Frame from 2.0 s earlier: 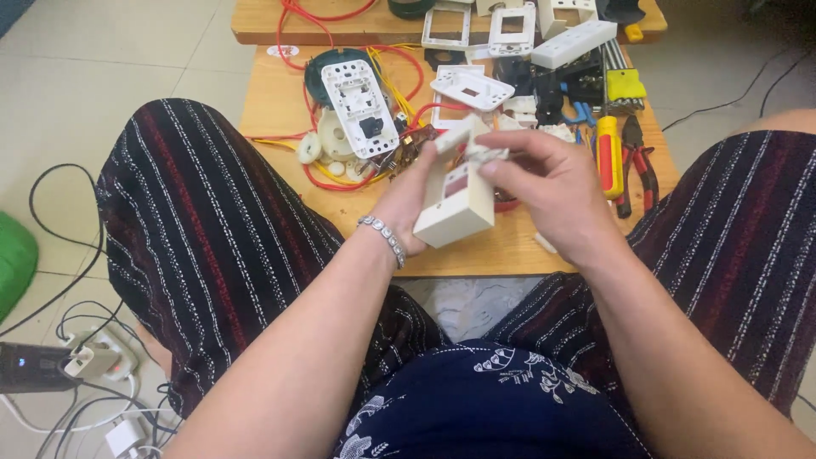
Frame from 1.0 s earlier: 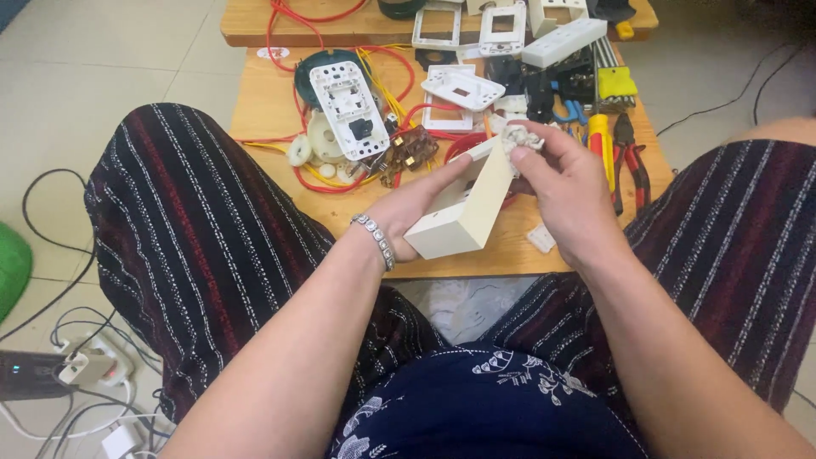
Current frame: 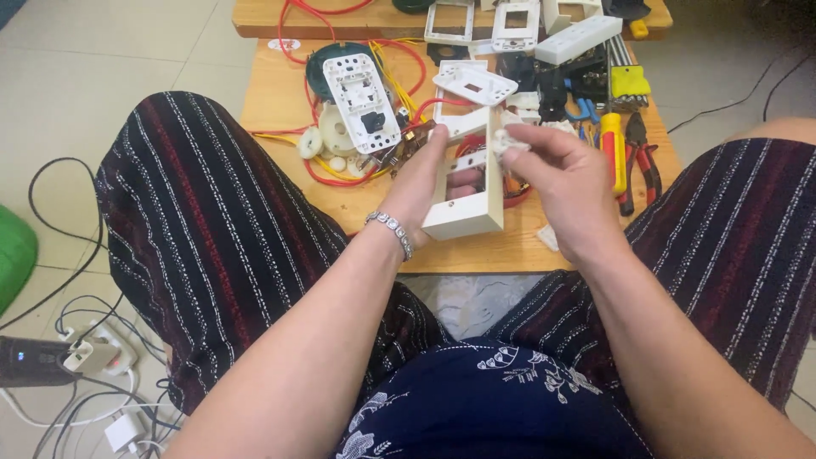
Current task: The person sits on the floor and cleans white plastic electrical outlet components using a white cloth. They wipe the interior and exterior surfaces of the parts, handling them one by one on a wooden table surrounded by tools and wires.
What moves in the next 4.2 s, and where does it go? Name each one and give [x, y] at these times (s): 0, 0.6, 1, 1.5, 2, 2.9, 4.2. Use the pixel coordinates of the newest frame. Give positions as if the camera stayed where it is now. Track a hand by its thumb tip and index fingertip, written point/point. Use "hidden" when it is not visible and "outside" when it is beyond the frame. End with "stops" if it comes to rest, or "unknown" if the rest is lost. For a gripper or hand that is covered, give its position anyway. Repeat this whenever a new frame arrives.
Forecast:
cream plastic outlet box: [468, 175] [461, 174] [429, 155] [446, 132] [439, 126] [486, 161] [486, 169]
crumpled white cloth: [509, 144] [498, 153] [481, 170] [504, 147] [506, 143] [527, 167] hidden
left hand: [440, 122]/[453, 143] [443, 126]/[451, 143] [398, 113]/[411, 131] [392, 99]/[428, 113] [393, 89]/[425, 110] [504, 139]/[469, 125] [514, 142]/[470, 130]
right hand: [504, 156]/[511, 125] [495, 164]/[499, 143] [475, 179]/[474, 158] [501, 150]/[500, 135] [506, 145]/[510, 130] [506, 164]/[508, 152] [482, 184]/[497, 185]

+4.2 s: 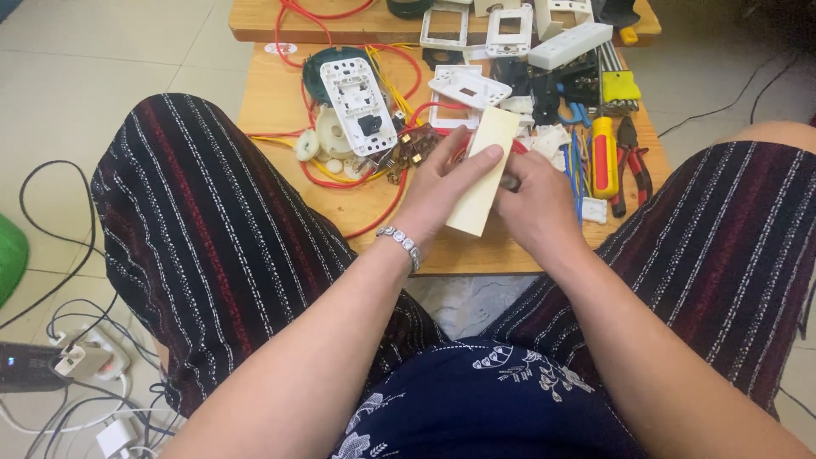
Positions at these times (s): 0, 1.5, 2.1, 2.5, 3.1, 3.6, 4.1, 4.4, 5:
cream plastic outlet box: [483, 171] [480, 172] [483, 174] [475, 170] [481, 175] [479, 174] [482, 177] [464, 161] [471, 172]
left hand: [511, 143]/[466, 131] [508, 147]/[463, 135] [511, 146]/[469, 134] [499, 143]/[457, 134] [507, 149]/[463, 137] [507, 147]/[463, 136] [511, 151]/[470, 136] [488, 132]/[450, 128] [496, 141]/[454, 134]
right hand: [479, 185]/[494, 186] [479, 196]/[490, 197] [487, 191]/[493, 191] [474, 203]/[479, 198] [477, 204]/[485, 206] [480, 200]/[486, 198] [486, 190]/[492, 187] [474, 194]/[475, 190] [473, 202]/[478, 199]

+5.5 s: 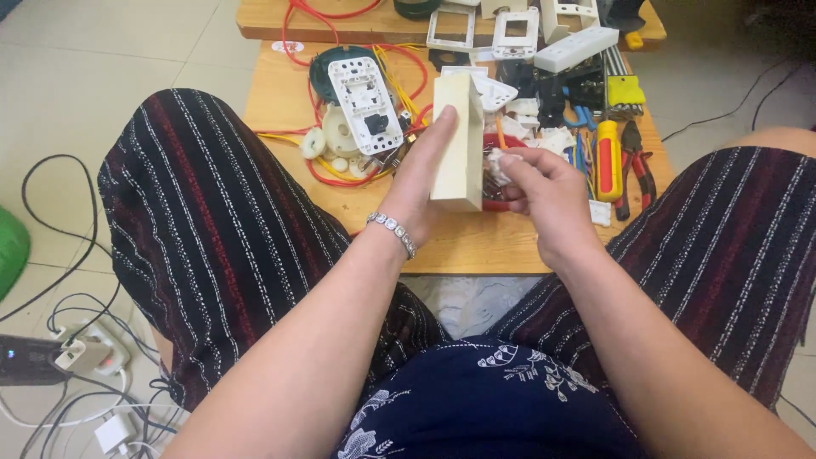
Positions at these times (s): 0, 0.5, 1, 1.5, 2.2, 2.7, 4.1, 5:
cream plastic outlet box: [458, 142] [460, 134] [440, 123] [443, 126] [454, 146] [451, 150] [466, 165] [488, 190]
crumpled white cloth: [498, 166] [517, 159] [484, 173] [491, 178] [473, 188] [472, 188] [500, 176] [553, 150]
left hand: [463, 92]/[458, 114] [443, 92]/[459, 114] [412, 80]/[448, 103] [398, 84]/[448, 107] [431, 106]/[429, 146] [419, 149]/[435, 171] [442, 146]/[449, 168] [468, 160]/[467, 175]
right hand: [501, 163]/[502, 155] [523, 148]/[522, 145] [480, 171]/[483, 160] [483, 175]/[486, 163] [458, 193]/[460, 177] [455, 194]/[457, 177] [475, 178]/[481, 164] [556, 126]/[571, 123]

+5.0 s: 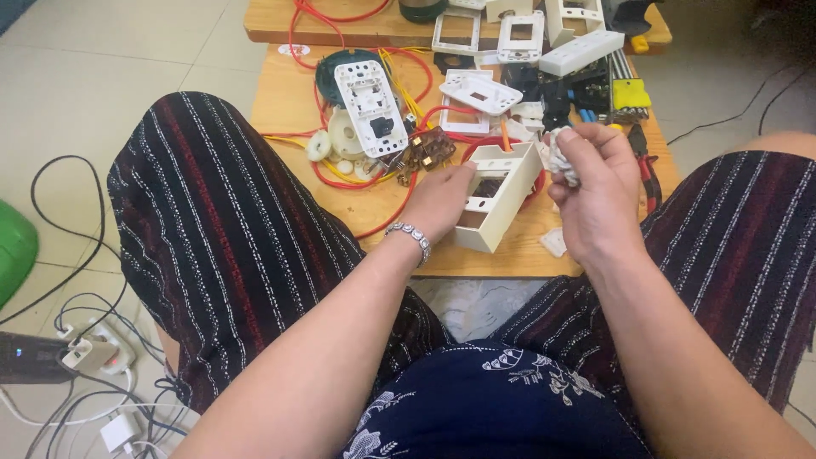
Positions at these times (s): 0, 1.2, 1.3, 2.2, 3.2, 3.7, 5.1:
crumpled white cloth: [560, 156] [543, 143] [542, 141] [545, 147] [522, 154] [528, 158] [519, 155]
left hand: [475, 166]/[473, 180] [468, 159]/[463, 172] [468, 158]/[464, 173] [469, 162]/[466, 176] [470, 163]/[465, 174] [464, 160]/[458, 167] [464, 159]/[462, 173]
right hand: [562, 132]/[577, 129] [542, 162]/[552, 126] [537, 167]/[547, 122] [558, 148]/[557, 132] [536, 160]/[538, 138] [506, 166]/[532, 149] [517, 169]/[521, 140]

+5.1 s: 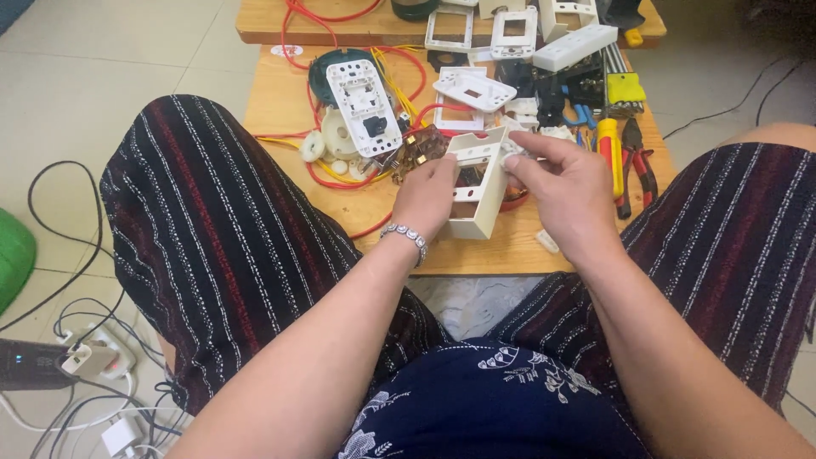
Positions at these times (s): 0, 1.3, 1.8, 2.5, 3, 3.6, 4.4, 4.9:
cream plastic outlet box: [476, 182] [467, 174] [455, 169] [463, 170] [488, 184] [489, 182] [478, 175] [457, 160]
crumpled white cloth: [513, 152] [491, 172] [474, 184] [485, 175] [535, 144] [537, 143] [516, 157] [471, 186]
left hand: [457, 156]/[456, 170] [440, 144]/[438, 151] [432, 147]/[435, 154] [439, 145]/[437, 153] [469, 158]/[468, 169] [469, 156]/[471, 169] [453, 145]/[452, 155] [433, 135]/[431, 148]
right hand: [510, 165]/[514, 136] [484, 181]/[489, 160] [471, 193]/[470, 171] [484, 181]/[482, 162] [530, 153]/[536, 134] [537, 149]/[539, 132] [508, 163]/[510, 146] [465, 190]/[466, 169]

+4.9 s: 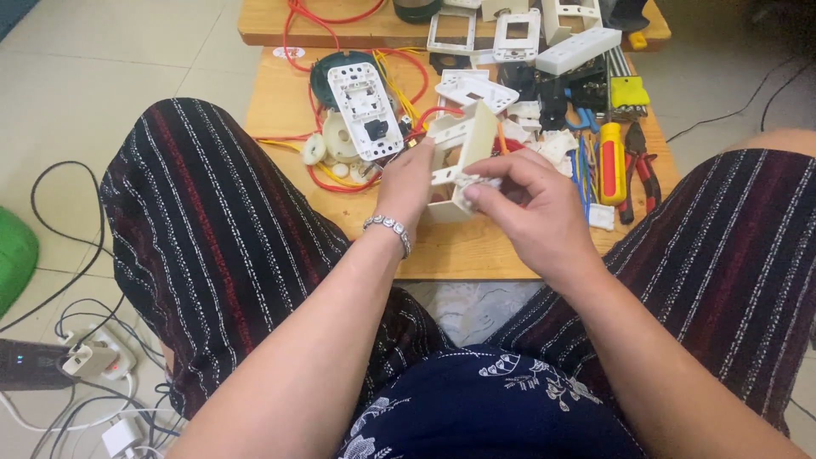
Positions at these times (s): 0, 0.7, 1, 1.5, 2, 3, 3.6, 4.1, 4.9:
cream plastic outlet box: [459, 162] [466, 159] [473, 158] [472, 143] [472, 143] [502, 160] [507, 171] [503, 172] [464, 130]
crumpled white cloth: [473, 187] [511, 158] [518, 162] [525, 158] [500, 166] [550, 140] [547, 148] [547, 151] [527, 148]
left hand: [435, 136]/[433, 149] [457, 138]/[441, 135] [479, 137]/[438, 118] [474, 128]/[430, 105] [470, 125]/[433, 99] [503, 146]/[469, 114] [524, 171]/[492, 127] [515, 170]/[487, 127] [426, 107]/[454, 118]
right hand: [467, 191]/[468, 170] [503, 171]/[509, 152] [510, 173]/[517, 160] [515, 166]/[522, 154] [494, 175]/[497, 159] [544, 146]/[549, 131] [545, 150]/[549, 141] [539, 154]/[546, 145] [517, 156]/[521, 134]

